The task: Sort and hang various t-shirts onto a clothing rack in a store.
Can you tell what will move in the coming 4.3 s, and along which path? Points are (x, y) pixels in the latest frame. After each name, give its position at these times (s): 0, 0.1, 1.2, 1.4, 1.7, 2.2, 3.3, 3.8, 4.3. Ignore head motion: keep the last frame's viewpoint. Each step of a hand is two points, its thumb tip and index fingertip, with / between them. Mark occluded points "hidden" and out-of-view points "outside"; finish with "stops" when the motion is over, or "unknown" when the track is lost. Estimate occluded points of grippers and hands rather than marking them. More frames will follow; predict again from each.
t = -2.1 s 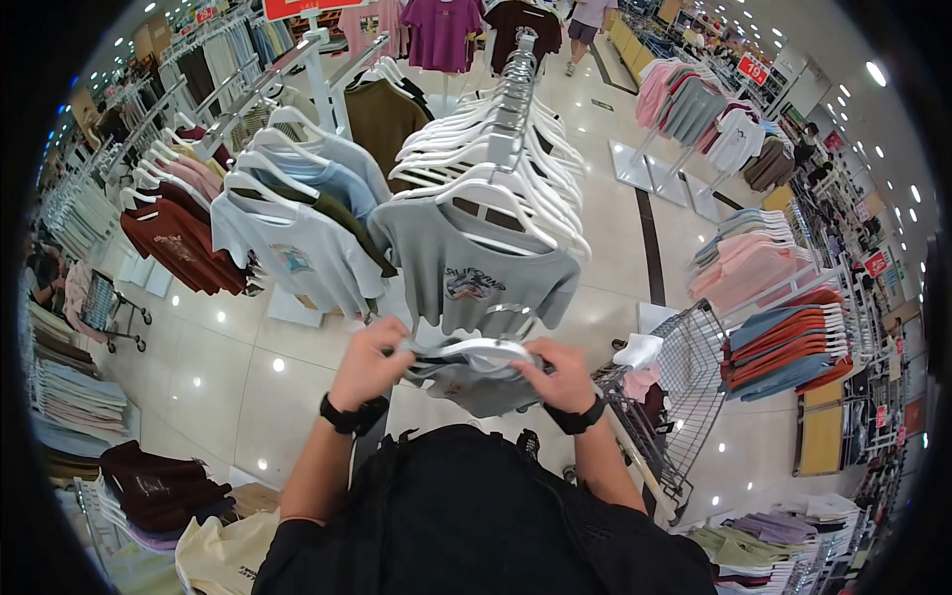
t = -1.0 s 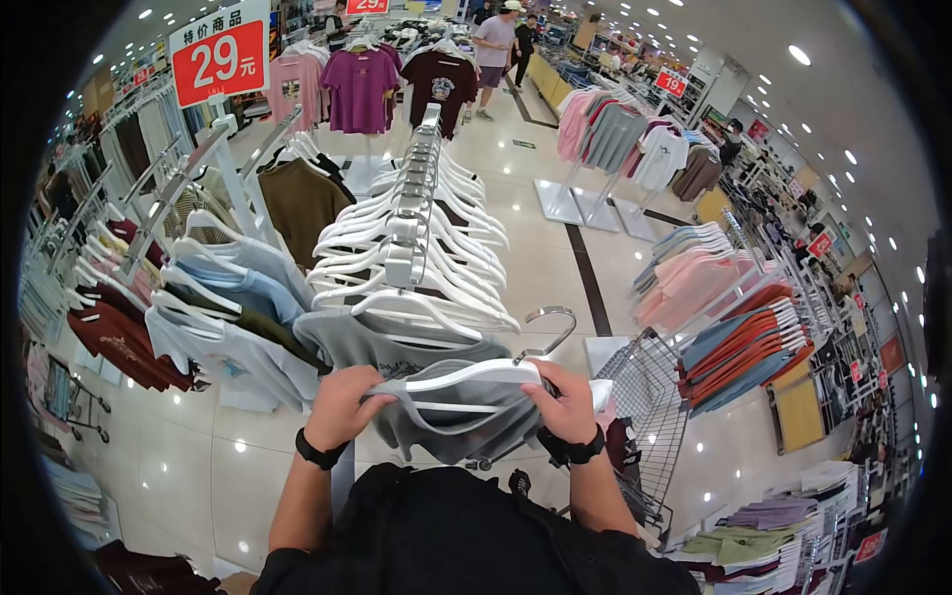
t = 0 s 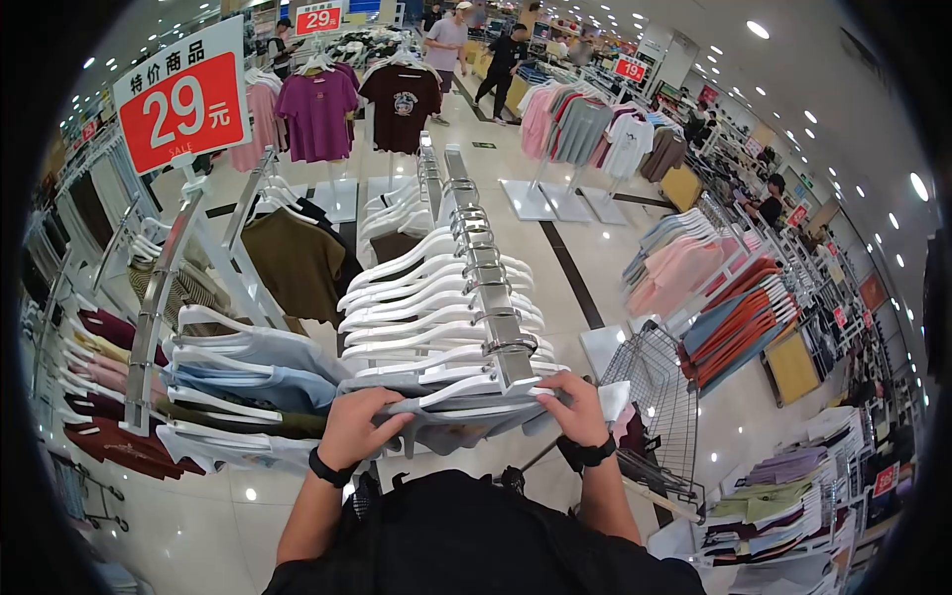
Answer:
white hanger: hidden hidden hidden (455, 360) (454, 363) (603, 344) (652, 443) (633, 397) (625, 402)
left hand: (408, 415)/(398, 403) (405, 415)/(397, 403) (380, 404)/(378, 392) (382, 415)/(378, 397) (376, 423)/(371, 400) (397, 461)/(395, 451) (608, 468)/(600, 470) (624, 434)/(617, 436) (640, 443)/(633, 447)
right hand: (539, 398)/(541, 386) (539, 397)/(541, 386) (559, 377)/(559, 369) (541, 380)/(540, 367) (531, 385)/(532, 380) (631, 375)/(634, 374) (710, 472)/(712, 471) (689, 447)/(687, 448) (605, 428)/(601, 420)

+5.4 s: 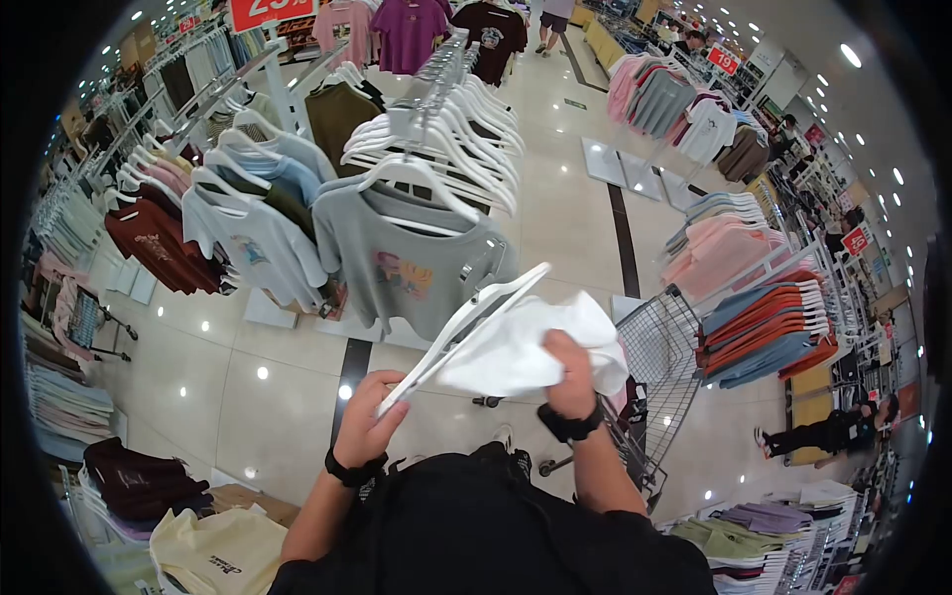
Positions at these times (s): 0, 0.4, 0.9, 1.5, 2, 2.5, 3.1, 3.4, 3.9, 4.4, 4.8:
white hanger: (469, 315) (395, 345) (222, 265) (144, 257) (195, 266) (300, 363) (270, 372) (238, 345) (208, 297) (291, 292) (457, 373)
white t-shirt with black lettering: (528, 350) (389, 400) (320, 368) (291, 305) (321, 321) (324, 401) (269, 443) (272, 443) (285, 425) (349, 406) (444, 396)
left hand: (401, 405)/(399, 402) (351, 431)/(350, 419) (249, 381)/(244, 363) (191, 340)/(185, 333) (207, 335)/(205, 328) (256, 418)/(267, 405) (246, 445)/(259, 441) (214, 445)/(229, 435) (187, 400)/(200, 394) (229, 400)/(245, 401) (372, 446)/(357, 454)
right hand: (538, 359)/(534, 354) (387, 414)/(379, 399) (414, 333)/(417, 328) (406, 278)/(390, 267) (388, 285)/(383, 280) (277, 426)/(279, 418) (268, 456)/(273, 435) (311, 447)/(312, 436) (381, 409)/(384, 404) (487, 358)/(482, 355) (538, 318)/(524, 319)

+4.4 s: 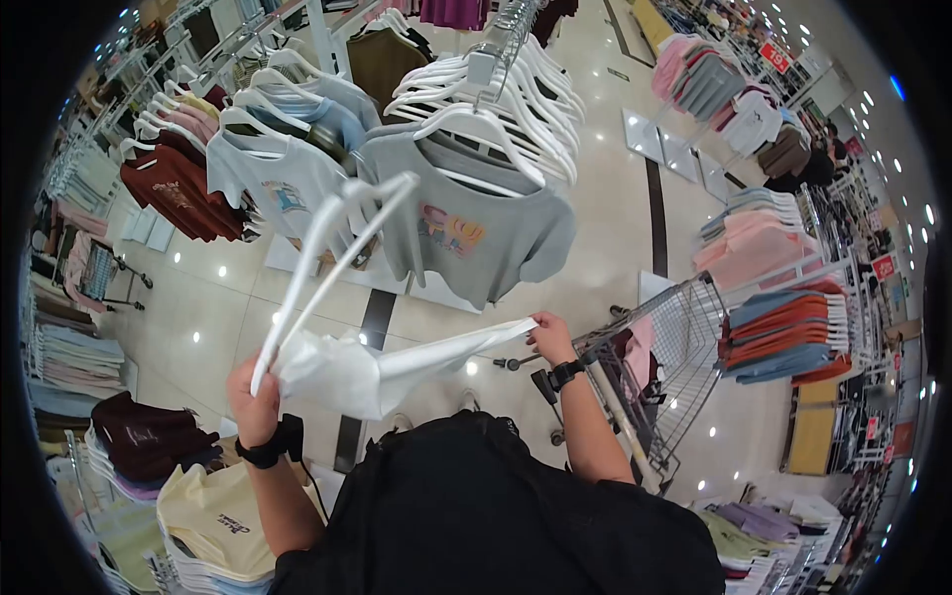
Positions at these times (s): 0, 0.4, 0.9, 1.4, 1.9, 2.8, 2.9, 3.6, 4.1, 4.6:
white hanger: (330, 245) (516, 347) (530, 353) (429, 350) (311, 342) (335, 288) (336, 288) (581, 300) (606, 320) (595, 318)
white t-shirt with black lettering: (387, 372) (491, 368) (516, 372) (442, 368) (343, 361) (387, 361) (414, 372) (567, 349) (599, 340) (591, 338)
left hand: (257, 367)/(273, 366) (421, 424)/(401, 430) (446, 408)/(427, 411) (322, 384)/(323, 389) (257, 360)/(260, 366) (387, 351)/(412, 331) (433, 354)/(445, 348) (486, 293)/(477, 287) (552, 285)/(551, 284) (531, 265)/(539, 272)
right hand: (529, 327)/(524, 323) (585, 292)/(572, 291) (602, 302)/(591, 304) (558, 319)/(551, 312) (470, 327)/(473, 338) (400, 342)/(398, 334) (402, 347)/(398, 332) (639, 361)/(635, 361) (650, 369)/(650, 360) (636, 367)/(634, 358)

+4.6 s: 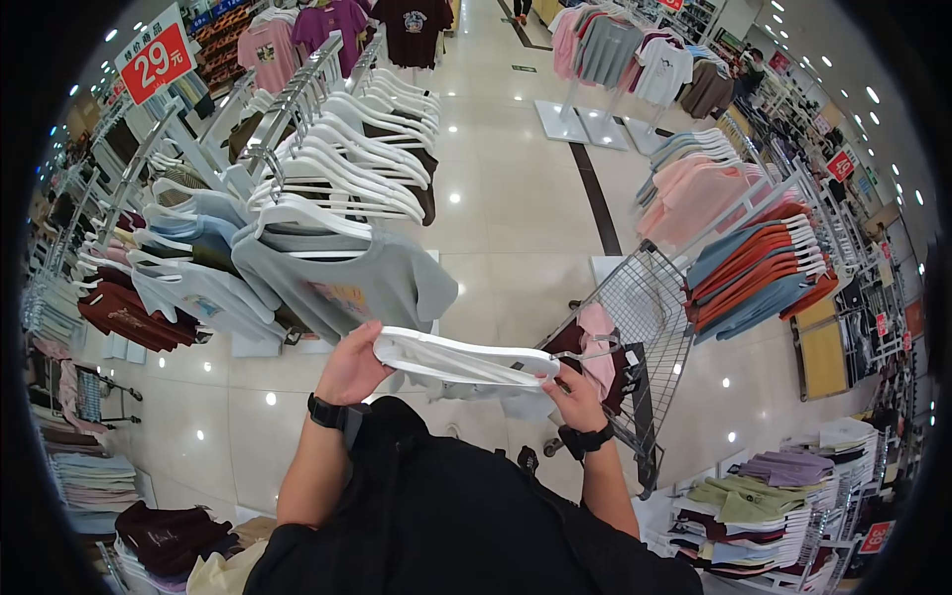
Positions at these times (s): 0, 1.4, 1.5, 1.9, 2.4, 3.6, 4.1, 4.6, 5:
white hanger: (469, 353) (472, 372) (467, 373) (449, 350) (424, 336) (299, 248) (301, 238) stops
white t-shirt with black lettering: (469, 375) (461, 381) (459, 384) (445, 380) (438, 372) (359, 317) (347, 301) stops
left hand: (375, 324)/(387, 327) (410, 369)/(411, 352) (407, 372)/(404, 359) (390, 364)/(381, 362) (379, 355)/(370, 349) (257, 269)/(247, 264) (228, 245)/(227, 244) (201, 267)/(204, 269) (200, 287)/(203, 291)
right hand: (543, 386)/(539, 377) (523, 382)/(509, 370) (519, 379)/(505, 368) (503, 375)/(502, 356) (498, 364)/(495, 353) (410, 294)/(412, 284) (450, 268)/(452, 262) (370, 208)/(376, 200) (382, 196)/(389, 192)

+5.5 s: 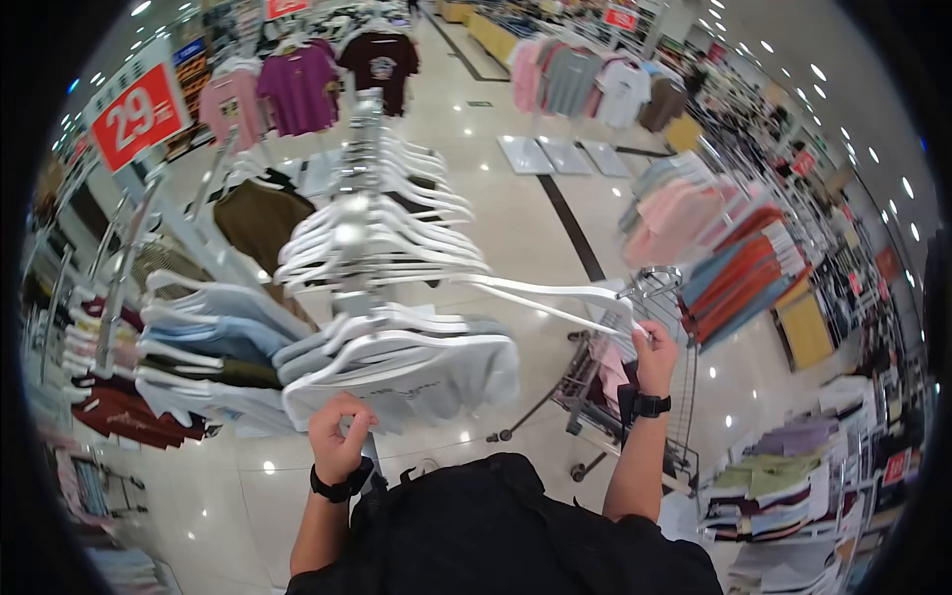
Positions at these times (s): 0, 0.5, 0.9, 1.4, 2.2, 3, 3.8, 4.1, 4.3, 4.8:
white hanger: (562, 299) (655, 388) (600, 366) (560, 380) (578, 381) (462, 450) (169, 516) (260, 487) (405, 451) (405, 467)
pink t-shirt: (610, 369) (610, 369) (610, 369) (614, 368) (648, 379) (553, 508) (373, 533) (381, 505) (411, 484) (400, 540)
left hand: (364, 413)/(366, 417) (620, 399)/(621, 377) (617, 396)/(609, 407) (597, 405)/(592, 418) (587, 426)/(585, 431) (459, 574)/(454, 555) (294, 594)/(308, 585) (338, 577)/(347, 565) (358, 564)/(357, 546) (365, 566)/(364, 548)
right hand: (632, 332)/(634, 326) (698, 387)/(700, 383) (671, 368)/(668, 369) (605, 393)/(609, 382) (674, 364)/(665, 371) (470, 587)/(445, 576) (434, 491)/(422, 493) (416, 475)/(411, 478) (402, 500)/(404, 502) (377, 546)/(383, 545)

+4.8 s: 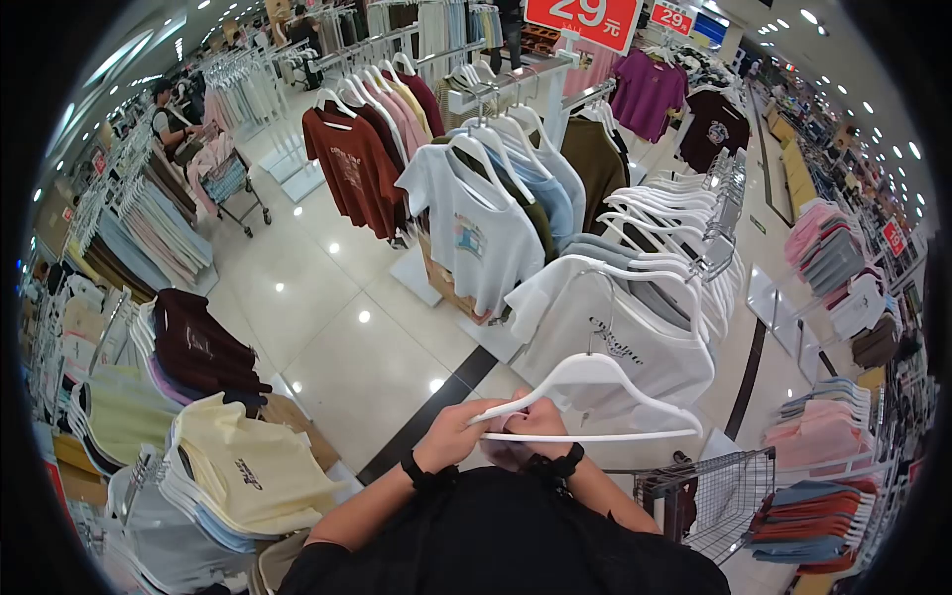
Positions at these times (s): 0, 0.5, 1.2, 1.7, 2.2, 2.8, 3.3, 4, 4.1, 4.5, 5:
white hanger: (588, 387) (482, 328) (493, 350) (587, 407) (648, 405) (658, 409) (618, 380) (590, 356) (594, 363) (656, 339) (677, 279)
pink t-shirt: (513, 431) (414, 440) (501, 426) (648, 416) (682, 433) (699, 441) (616, 420) (565, 371) (568, 378) (621, 360) (656, 324)
left hand: (491, 416)/(507, 403) (373, 378)/(384, 366) (379, 382)/(390, 367) (487, 399)/(509, 390) (559, 408)/(578, 394) (567, 387)/(570, 374) (578, 380)/(585, 388) (535, 322)/(545, 304) (527, 319)/(538, 304) (583, 309)/(593, 304) (606, 260)/(616, 255)
right hand: (505, 415)/(508, 419) (454, 453)/(466, 447) (593, 431)/(589, 419) (661, 431)/(656, 418) (697, 425)/(690, 418) (707, 425)/(692, 431) (673, 427)/(672, 423) (612, 412)/(619, 407) (619, 412)/(625, 407) (682, 374)/(683, 362) (712, 327)/(710, 316)

